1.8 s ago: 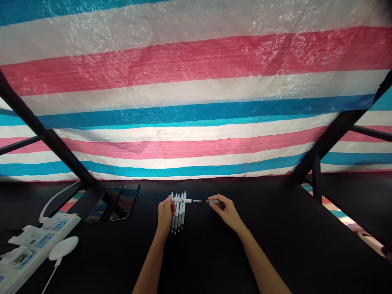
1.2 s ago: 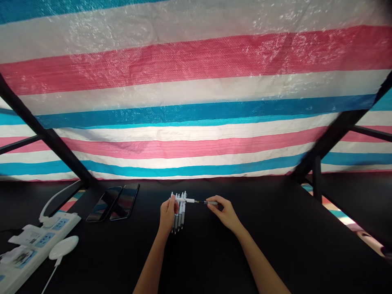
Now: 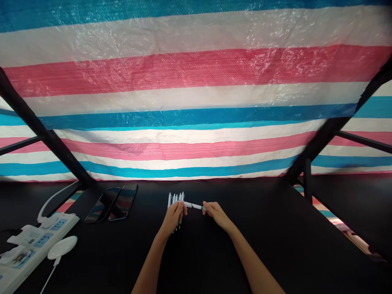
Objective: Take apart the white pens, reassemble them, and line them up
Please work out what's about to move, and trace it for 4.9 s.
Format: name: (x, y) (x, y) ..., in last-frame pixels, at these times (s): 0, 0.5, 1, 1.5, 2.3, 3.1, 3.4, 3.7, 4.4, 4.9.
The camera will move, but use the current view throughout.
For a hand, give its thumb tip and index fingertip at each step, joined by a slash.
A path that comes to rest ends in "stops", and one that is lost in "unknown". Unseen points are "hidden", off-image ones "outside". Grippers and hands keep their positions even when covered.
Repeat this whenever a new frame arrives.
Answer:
white click pen: (192, 206) (191, 202) (192, 199) (193, 202) (193, 202) (192, 204) (189, 205) (185, 210) (185, 217) (186, 218)
left hand: (183, 200)/(186, 213) (178, 198)/(183, 211) (176, 197)/(182, 210) (177, 197)/(182, 210) (178, 197)/(183, 210) (179, 198)/(184, 210) (183, 199)/(181, 194) (177, 196)/(173, 187) (179, 196)/(176, 189) (183, 198)/(183, 196)
right hand: (203, 201)/(202, 216) (204, 201)/(204, 208) (204, 201)/(204, 205) (205, 200)/(204, 206) (206, 200)/(206, 208) (205, 200)/(209, 212) (200, 207)/(201, 216) (201, 207)/(201, 215) (207, 198)/(204, 209) (206, 199)/(204, 209)

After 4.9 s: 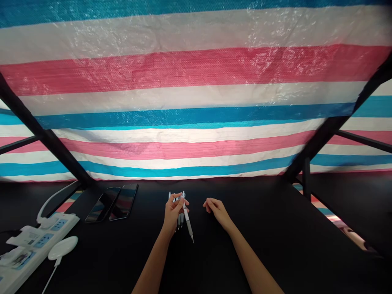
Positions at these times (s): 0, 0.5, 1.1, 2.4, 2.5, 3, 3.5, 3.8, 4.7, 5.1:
white click pen: (187, 216) (191, 213) (191, 216) (189, 215) (189, 215) (189, 213) (184, 210) (187, 211) (194, 210) (203, 209)
bunch of white pens: (178, 214) (178, 214) (178, 214) (178, 214) (178, 214) (178, 214) (178, 214) (176, 210) (185, 212) (194, 210)
left hand: (184, 197)/(184, 195) (192, 205)/(186, 188) (193, 208)/(188, 195) (191, 206)/(187, 195) (191, 205)/(187, 195) (189, 202)/(182, 190) (187, 203)/(184, 192) (189, 205)/(188, 196) (181, 203)/(178, 203) (189, 206)/(188, 204)
right hand: (207, 197)/(204, 208) (206, 198)/(204, 208) (205, 199)/(203, 209) (204, 200)/(204, 209) (204, 200)/(204, 209) (204, 200)/(203, 210) (203, 202)/(203, 211) (203, 202)/(203, 211) (201, 204)/(201, 212) (206, 201)/(203, 203)

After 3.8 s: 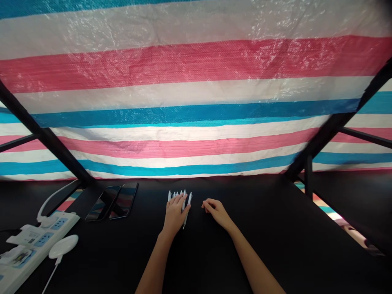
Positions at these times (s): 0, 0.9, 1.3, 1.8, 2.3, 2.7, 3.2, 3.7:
white click pen: (187, 210) (195, 209) (204, 207) stops
bunch of white pens: (176, 209) (185, 210) (195, 209) stops
left hand: (189, 204)/(188, 195) (181, 202)/(179, 201) (190, 204)/(188, 203) stops
right hand: (203, 201)/(203, 210) (201, 203)/(201, 210) (206, 200)/(203, 202) (208, 201)/(205, 199) (210, 201)/(206, 200) (208, 202)/(207, 201) (210, 202)/(207, 194) (209, 202)/(207, 195)

